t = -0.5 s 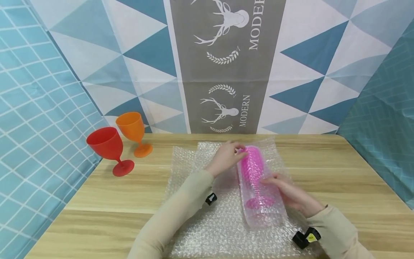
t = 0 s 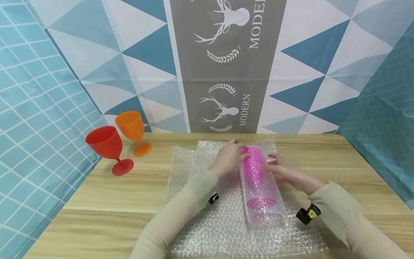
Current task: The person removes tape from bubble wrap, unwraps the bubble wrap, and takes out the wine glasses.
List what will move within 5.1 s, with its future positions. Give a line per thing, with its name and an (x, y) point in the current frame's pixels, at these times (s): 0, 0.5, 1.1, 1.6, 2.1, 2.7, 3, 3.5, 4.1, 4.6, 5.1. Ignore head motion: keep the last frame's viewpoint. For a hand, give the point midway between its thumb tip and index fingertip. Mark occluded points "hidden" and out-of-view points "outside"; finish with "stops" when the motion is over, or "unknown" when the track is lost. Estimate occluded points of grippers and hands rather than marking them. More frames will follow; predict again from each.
left hand: (247, 153) (246, 154) (244, 152) (244, 150) (238, 150) (228, 155) (227, 154) (225, 154) (221, 154) (218, 155) (214, 156)
right hand: (262, 163) (249, 154) (249, 155) (248, 155) (250, 154) (252, 154) (252, 154) (255, 150) (258, 153) (261, 152) (270, 150)

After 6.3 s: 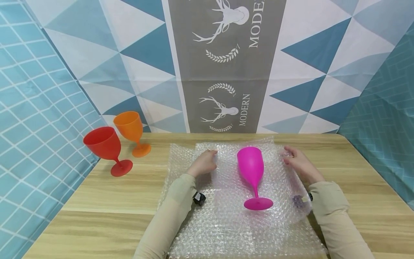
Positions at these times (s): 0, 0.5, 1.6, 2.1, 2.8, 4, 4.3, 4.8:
pink plastic wine glass: (252, 176) (252, 176) (252, 176) (253, 180) (253, 179) (239, 169) (231, 161) (212, 148)
left hand: (212, 159) (212, 160) (206, 147) (244, 150) (254, 158) (234, 150) (223, 143) (200, 132)
right hand: (282, 153) (289, 158) (291, 171) (288, 172) (289, 172) (288, 175) stops

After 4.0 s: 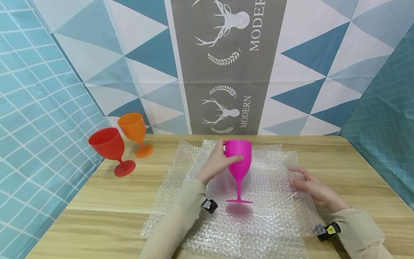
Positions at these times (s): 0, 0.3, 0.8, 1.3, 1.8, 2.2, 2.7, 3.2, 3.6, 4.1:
pink plastic wine glass: (239, 168) (231, 160) (212, 148) (189, 139) (165, 134) (154, 137) (147, 141) (145, 144) (144, 145) hidden
left hand: (234, 150) (224, 143) (202, 133) (177, 127) (156, 126) (145, 130) (139, 134) (137, 138) (137, 140) unknown

